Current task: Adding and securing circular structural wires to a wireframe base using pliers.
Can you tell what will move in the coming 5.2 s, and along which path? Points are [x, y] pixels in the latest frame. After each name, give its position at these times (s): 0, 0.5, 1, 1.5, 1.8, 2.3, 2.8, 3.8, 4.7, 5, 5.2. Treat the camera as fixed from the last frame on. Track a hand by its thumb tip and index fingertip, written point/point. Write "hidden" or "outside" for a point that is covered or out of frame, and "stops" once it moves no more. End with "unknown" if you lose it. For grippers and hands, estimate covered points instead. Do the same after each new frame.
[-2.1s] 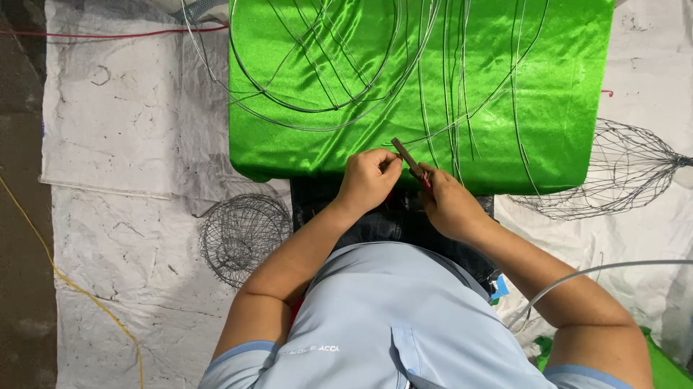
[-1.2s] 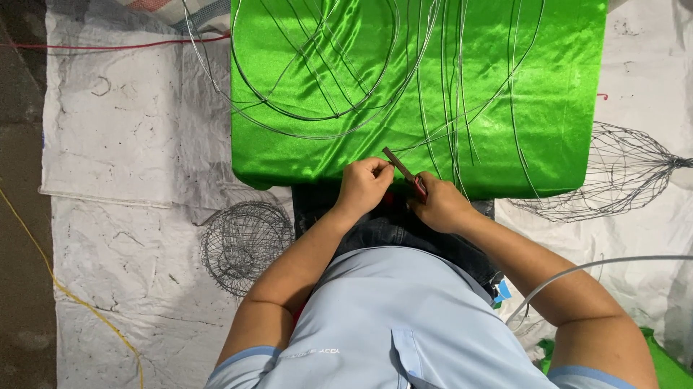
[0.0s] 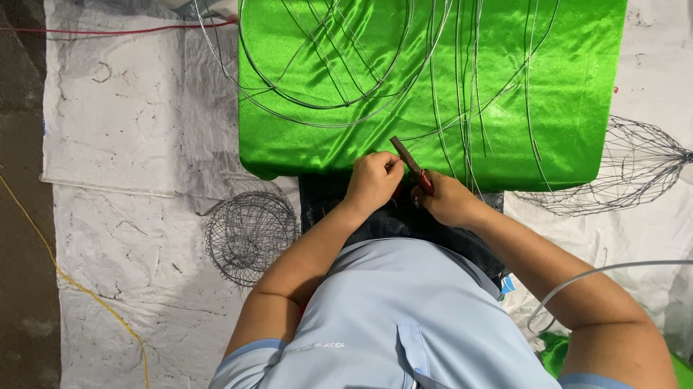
red-handled pliers: [416, 169] [413, 172] [407, 173] [417, 178] [495, 184] [564, 96] [553, 105] stops
short wire piece: [401, 159] [399, 160] [396, 164] [393, 159] [397, 157] [405, 156] [428, 168] [423, 170] [416, 166] [411, 167] [379, 141]
short wire piece: hidden hidden hidden hidden hidden hidden hidden hidden hidden [575, 102] [493, 121]
left hand: [400, 163]/[401, 165] [398, 165]/[398, 167] [393, 169]/[394, 169] [390, 166]/[391, 166] [393, 163]/[397, 159] [397, 166]/[399, 168] [408, 181]/[411, 183] [401, 171]/[404, 172] [400, 169]/[404, 171] [396, 169]/[396, 169] [370, 153]/[371, 151]
right hand: [418, 199]/[422, 194] [411, 203]/[418, 196] [413, 202]/[416, 197] [420, 202]/[419, 194] [505, 216]/[495, 211] [552, 121]/[575, 107] [451, 168]/[444, 150] [454, 166]/[445, 169] [448, 169]/[440, 173] [500, 137]/[475, 148] [536, 109]/[520, 117]

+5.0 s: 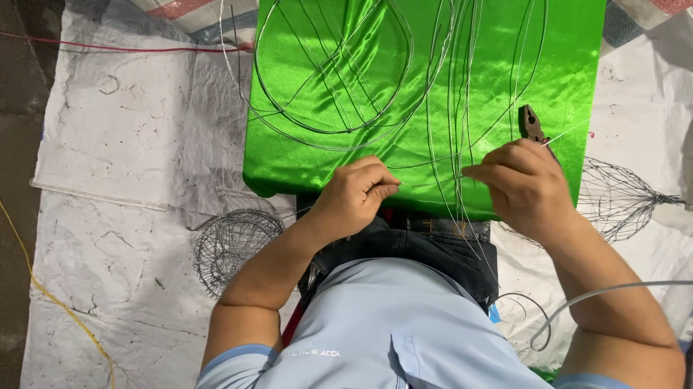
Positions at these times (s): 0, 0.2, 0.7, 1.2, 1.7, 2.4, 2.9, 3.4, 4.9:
circular wire frame: [334, 62] [334, 62] [334, 62] [334, 62] [334, 62] [333, 52] [333, 50] [333, 52] [361, 46]
short wire piece: [409, 186] [382, 160] [381, 206] [467, 200] hidden hidden hidden hidden hidden
short wire piece: [556, 138] [483, 152] [491, 103] stops
left hand: [395, 187]/[396, 187] [373, 171]/[373, 169] [464, 243]/[454, 254] [459, 257]/[475, 261] [208, 117]/[202, 103] [312, 3]/outside outside outside outside
right hand: [490, 163]/[467, 172] [521, 141]/[508, 147] [461, 153]/[453, 150] [486, 198]/[479, 201] [418, 101]/[414, 92] [372, 53]/[368, 44] [362, 51]/[355, 44] [363, 58]/[359, 50] [448, 65]/[443, 53]

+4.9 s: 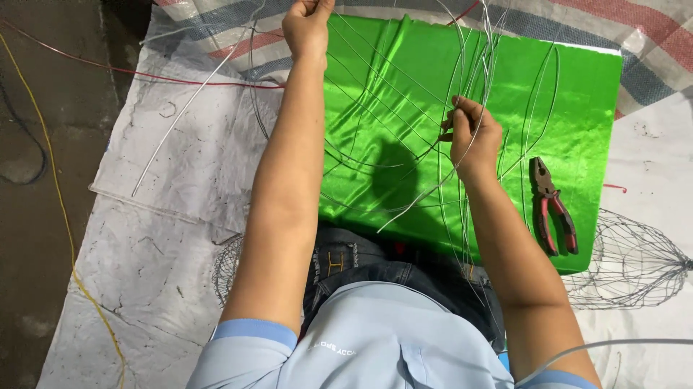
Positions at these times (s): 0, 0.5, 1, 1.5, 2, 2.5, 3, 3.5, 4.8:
circular wire frame: [377, 92] [403, 92] [415, 88] [414, 93] [390, 86] [378, 76] [388, 98] [379, 103] [379, 103]
short wire piece: hidden hidden hidden hidden hidden hidden hidden [554, 147] [445, 165]
left hand: outside/[326, 1] [356, 2]/[351, 9] [360, 0]/[356, 10] [358, 5]/[351, 19] [314, 5]/[322, 30] [301, 11]/[300, 31] [360, 18]/[339, 8] [471, 108]/[447, 124] [461, 164]/[473, 157]
right hand: [458, 112]/[454, 101] [501, 120]/[498, 101] [510, 118]/[513, 100] [503, 117]/[504, 104] [490, 109]/[491, 98] [470, 108]/[465, 98] [479, 118]/[473, 108] [580, 155]/[595, 144] [489, 189]/[485, 184]

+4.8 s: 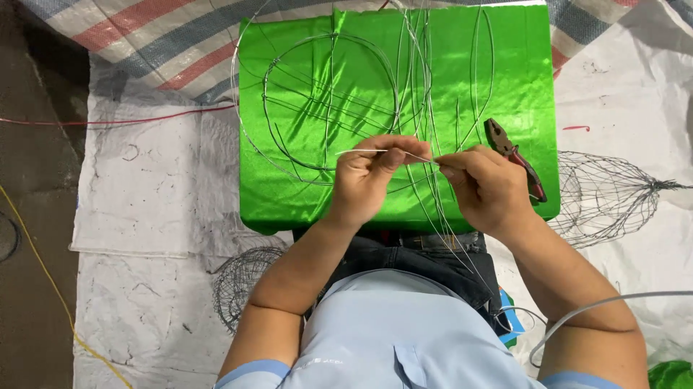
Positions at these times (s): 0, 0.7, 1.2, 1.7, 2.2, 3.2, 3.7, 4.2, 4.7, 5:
short wire piece: [395, 152] [380, 146] [378, 147] [374, 146] [373, 136] [368, 145] [364, 144] [490, 159] [437, 81] [420, 57]
left hand: [407, 149]/[417, 140] [398, 154]/[396, 142] [405, 155]/[400, 145] [395, 149]/[389, 141] [378, 132]/[379, 124] [394, 150]/[389, 149] [384, 144]/[387, 145] [360, 230]/[365, 188] [246, 123]/[233, 105] [270, 89]/[253, 59]
right hand: [443, 165]/[438, 161] [410, 167]/[406, 168] [413, 164]/[409, 174] [407, 162]/[404, 171] [411, 155]/[404, 155] [405, 164]/[405, 172] [406, 166]/[402, 169] [497, 170]/[489, 165] [452, 98]/[449, 100] [427, 72]/[424, 75]

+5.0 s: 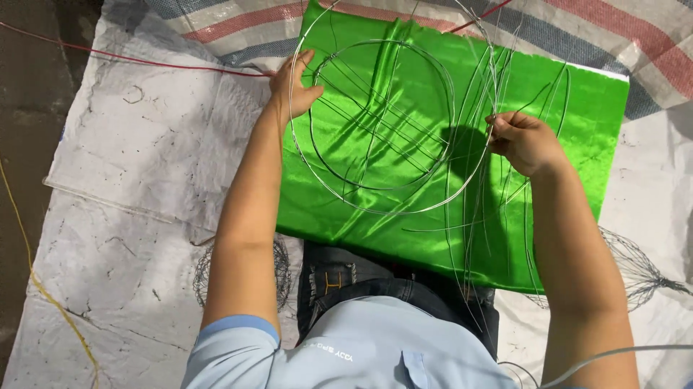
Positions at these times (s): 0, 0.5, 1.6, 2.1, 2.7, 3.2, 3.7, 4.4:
circular wire frame: [384, 112] [391, 108] [414, 157] [414, 157] [405, 171] [404, 169] [427, 212] [449, 233]
short wire piece: [495, 106] [529, 75] [568, 131] [547, 149] [572, 201] [535, 161] [528, 142] [443, 204]
left hand: [321, 87]/[312, 50] [289, 49]/[303, 50] [301, 99]/[316, 108] [306, 108]/[322, 115] [336, 119]/[351, 129] [346, 124]/[358, 136] [257, 134]/[260, 128] [476, 210]/[513, 194]
right hand: [496, 122]/[494, 125] [535, 97]/[535, 97] [563, 172]/[537, 165] [533, 210]/[543, 187] [524, 246]/[507, 226] [503, 228]/[523, 211] [504, 217]/[523, 195] [497, 236]/[505, 221]

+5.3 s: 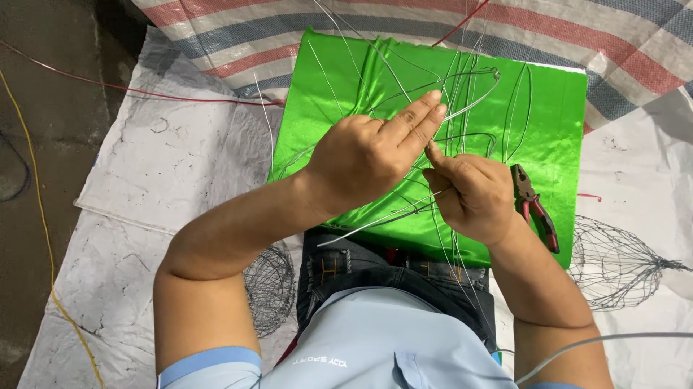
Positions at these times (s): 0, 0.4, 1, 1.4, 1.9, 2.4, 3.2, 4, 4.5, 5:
circular wire frame: [406, 146] [402, 149] [397, 151] [394, 155] [388, 161] [386, 157] stops
short wire piece: [374, 223] [382, 207] [378, 211] [363, 219] [362, 228] [378, 225] [421, 176] [441, 196] [422, 167] [426, 164]
left hand: [408, 124]/[439, 108] [387, 118]/[429, 100] [375, 119]/[418, 103] [396, 160]/[387, 133] [392, 162]/[390, 122] [402, 171]/[369, 135] [382, 188]/[375, 116] [399, 182]/[407, 112] [389, 194]/[357, 124] [390, 190]/[342, 129]
right hand: [433, 169]/[431, 152] [415, 190]/[426, 162] [424, 181]/[423, 167] [415, 193]/[422, 168] [413, 202]/[410, 181] [424, 197]/[432, 177] [444, 179]/[448, 162] [432, 187]/[433, 177] [441, 183]/[445, 173] [443, 181]/[446, 170]

